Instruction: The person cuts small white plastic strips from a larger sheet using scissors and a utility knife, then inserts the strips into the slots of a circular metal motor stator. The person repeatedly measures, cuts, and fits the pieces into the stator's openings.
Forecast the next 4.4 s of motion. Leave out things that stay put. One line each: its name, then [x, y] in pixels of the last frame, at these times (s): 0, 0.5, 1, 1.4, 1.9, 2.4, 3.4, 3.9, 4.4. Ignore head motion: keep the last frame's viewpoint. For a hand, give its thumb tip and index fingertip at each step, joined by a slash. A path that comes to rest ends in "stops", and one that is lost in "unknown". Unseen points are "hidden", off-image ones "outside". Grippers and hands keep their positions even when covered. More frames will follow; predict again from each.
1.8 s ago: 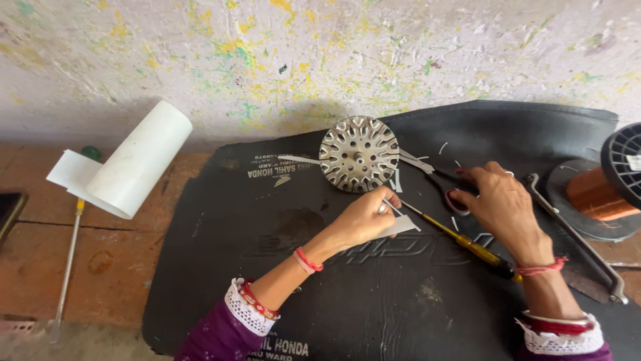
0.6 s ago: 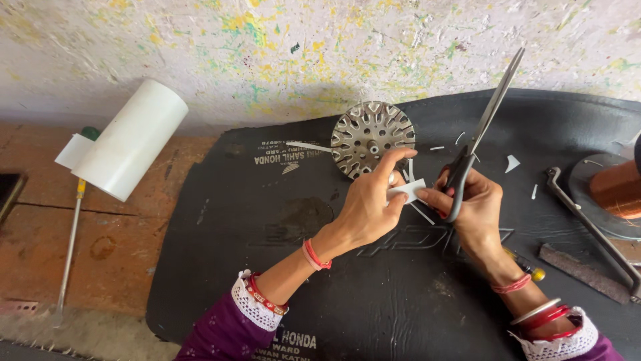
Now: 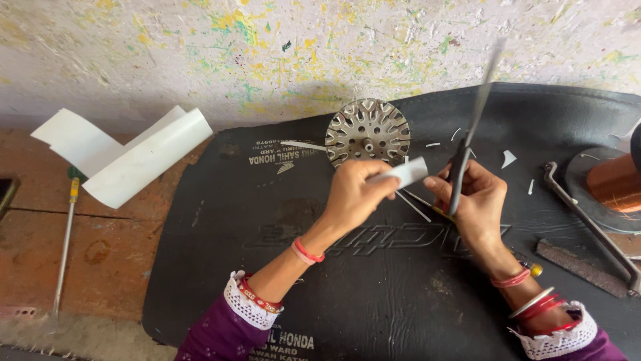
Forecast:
scissors with black and red handles: [465, 146] [396, 186] [390, 187] stops
white plastic strip: [405, 174] [371, 139] [380, 147] [380, 149] [379, 151] [379, 152] [387, 163] [383, 164] [365, 169]
left hand: [397, 181]/[399, 182] [359, 145]/[365, 150] [367, 151]/[369, 160] [368, 152]/[372, 159] [367, 153]/[370, 161] [366, 153]/[370, 165] [375, 165]/[376, 174] stops
right hand: [430, 182]/[440, 181] [389, 227]/[400, 217] [385, 233]/[399, 230] [384, 235]/[400, 232] [388, 238]/[400, 233] [383, 237]/[401, 240] [382, 236]/[400, 239] [381, 234]/[400, 242] [384, 228]/[398, 236]

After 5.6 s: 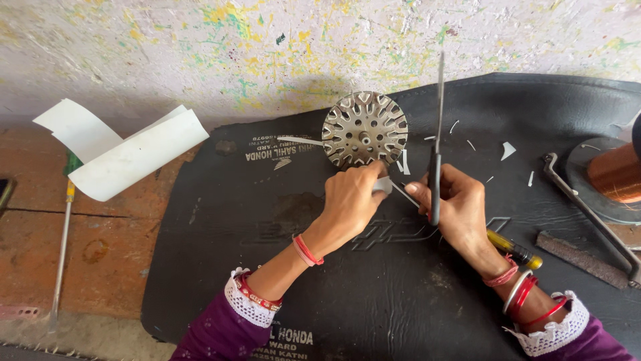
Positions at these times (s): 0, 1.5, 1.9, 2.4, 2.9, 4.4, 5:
scissors with black and red handles: [436, 152] [462, 145] [469, 147] [464, 140] [468, 138] [467, 137] [459, 141]
white plastic strip: [383, 186] [400, 187] [401, 183] [404, 180] [406, 178] [405, 179] [394, 154]
small white plastic piece: hidden [418, 176] [413, 176] [414, 176] [417, 174] [415, 175] [405, 147]
left hand: [385, 191]/[381, 174] [399, 187]/[401, 180] [399, 183]/[399, 180] [397, 179]/[399, 177] [396, 178]/[397, 175] [394, 177]/[396, 177] [378, 159]/[382, 155]
right hand: [410, 187]/[421, 189] [418, 181]/[430, 173] [422, 182]/[434, 169] [421, 179]/[430, 165] [424, 177]/[433, 164] [423, 177]/[432, 164] [437, 175]/[433, 180]

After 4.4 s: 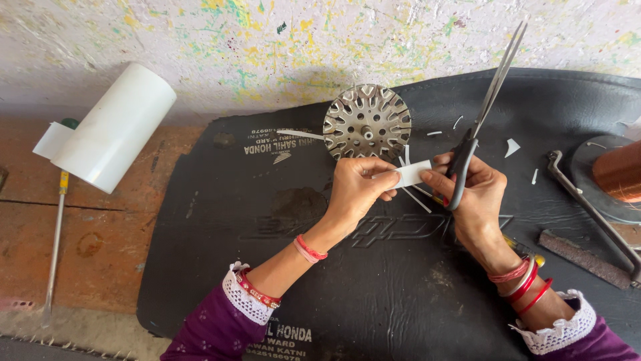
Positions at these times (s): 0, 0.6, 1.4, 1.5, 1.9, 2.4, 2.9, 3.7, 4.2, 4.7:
scissors with black and red handles: [472, 134] [464, 138] [398, 178] [398, 179] [392, 179] [389, 179] stops
white plastic strip: [409, 175] [398, 151] [388, 137] [387, 137] [386, 140] [385, 143] [384, 144] stops
small white plastic piece: [419, 171] [409, 143] [401, 130] [400, 130] [438, 202] stops
left hand: [397, 174]/[399, 173] [382, 155]/[386, 152] [371, 143]/[373, 138] [372, 143]/[374, 135] [373, 143]/[372, 134] [373, 143]/[373, 137] [374, 143]/[375, 137] [375, 143]/[375, 137] [374, 143]/[375, 137] [370, 140]/[368, 117]
right hand: [427, 174]/[436, 162] [441, 172]/[436, 177] [387, 223]/[407, 209] [386, 224]/[406, 210] [390, 227]/[396, 226] [392, 228]/[391, 232] [395, 225]/[387, 230] [389, 229]/[390, 233] [384, 227]/[391, 234] [386, 225]/[392, 238]

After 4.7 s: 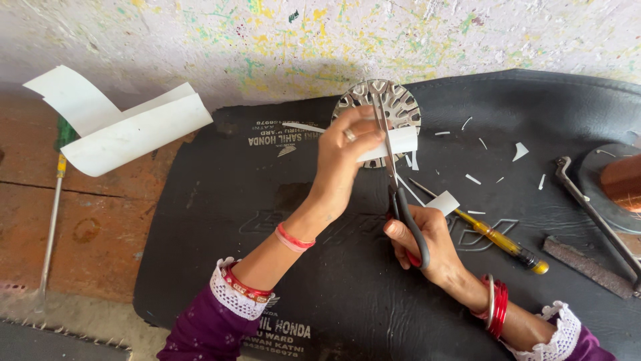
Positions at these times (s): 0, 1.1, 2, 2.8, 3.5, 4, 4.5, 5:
scissors with black and red handles: [394, 182] [391, 184] [501, 131] [482, 149] [478, 155] [471, 146] [482, 146] [446, 160]
white plastic strip: [390, 143] [385, 148] hidden [385, 168] [403, 167] [399, 147] [376, 147] [384, 133]
left hand: [379, 136]/[378, 112] [373, 131]/[395, 127] [391, 167]/[415, 164] [383, 177]/[403, 166] [402, 175]/[405, 164] [398, 149]/[399, 141] [383, 146]/[388, 124] [383, 138]/[382, 122]
right hand: [391, 225]/[395, 239] [385, 221]/[401, 246] [459, 157]/[460, 173] [500, 177]/[515, 153] [497, 183]/[510, 166] [493, 178]/[487, 191] [443, 195]/[445, 192] [429, 201]/[428, 204]

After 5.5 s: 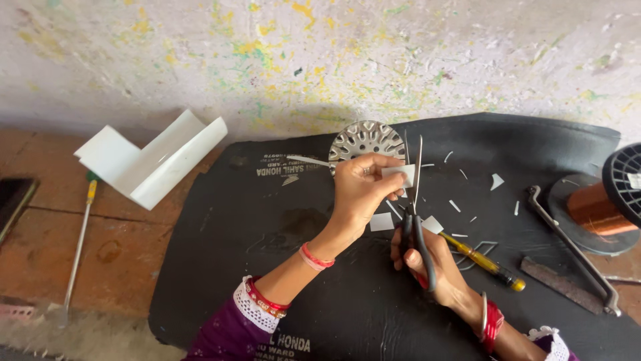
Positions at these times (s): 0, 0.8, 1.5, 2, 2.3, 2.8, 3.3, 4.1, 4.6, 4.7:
scissors with black and red handles: [413, 211] [414, 215] [434, 211] [473, 190] [465, 196] stops
white plastic strip: [399, 175] [402, 179] [402, 184] [385, 203] [393, 215] [378, 224] [350, 222] [364, 220] [373, 219] [373, 220]
small white plastic piece: [432, 226] [432, 226] [432, 226] [432, 226] [432, 226] [398, 202] hidden hidden hidden hidden
left hand: [401, 177]/[402, 166] [407, 178]/[411, 168] [407, 184]/[415, 173] [385, 208]/[384, 205] [386, 215]/[387, 214] [382, 228]/[376, 210] [353, 225]/[344, 211] [372, 211]/[371, 206] [370, 218]/[368, 214] [369, 220]/[368, 215]
right hand: [413, 257]/[395, 247] [410, 258]/[407, 264] [409, 237]/[414, 243] [483, 224]/[501, 210] [463, 212]/[467, 205] [409, 202]/[411, 194] [386, 228]/[383, 220] [392, 227]/[391, 224] [377, 229]/[377, 212] [377, 228]/[376, 214]

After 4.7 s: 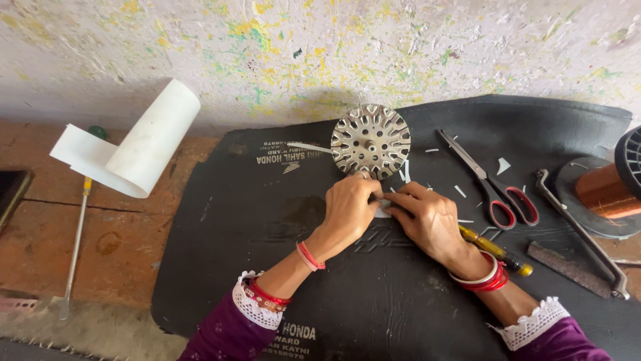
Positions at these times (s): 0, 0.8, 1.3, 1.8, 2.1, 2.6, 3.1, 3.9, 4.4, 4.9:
left hand: [379, 202]/[378, 197] [371, 204]/[373, 202] [374, 206]/[373, 207] [371, 212]/[377, 204] [373, 215]/[370, 214] [369, 209]/[375, 206] [376, 189]/[375, 186] [379, 204]/[372, 183] [381, 205]/[381, 192] [380, 205]/[377, 201]
right hand: [388, 211]/[387, 196] [390, 212]/[384, 201] [394, 213]/[394, 210] [397, 214]/[394, 211] [395, 224]/[396, 222] [408, 213]/[391, 199] [390, 211]/[393, 206] [396, 221]/[381, 180] [398, 207]/[394, 187] [395, 210]/[388, 195]

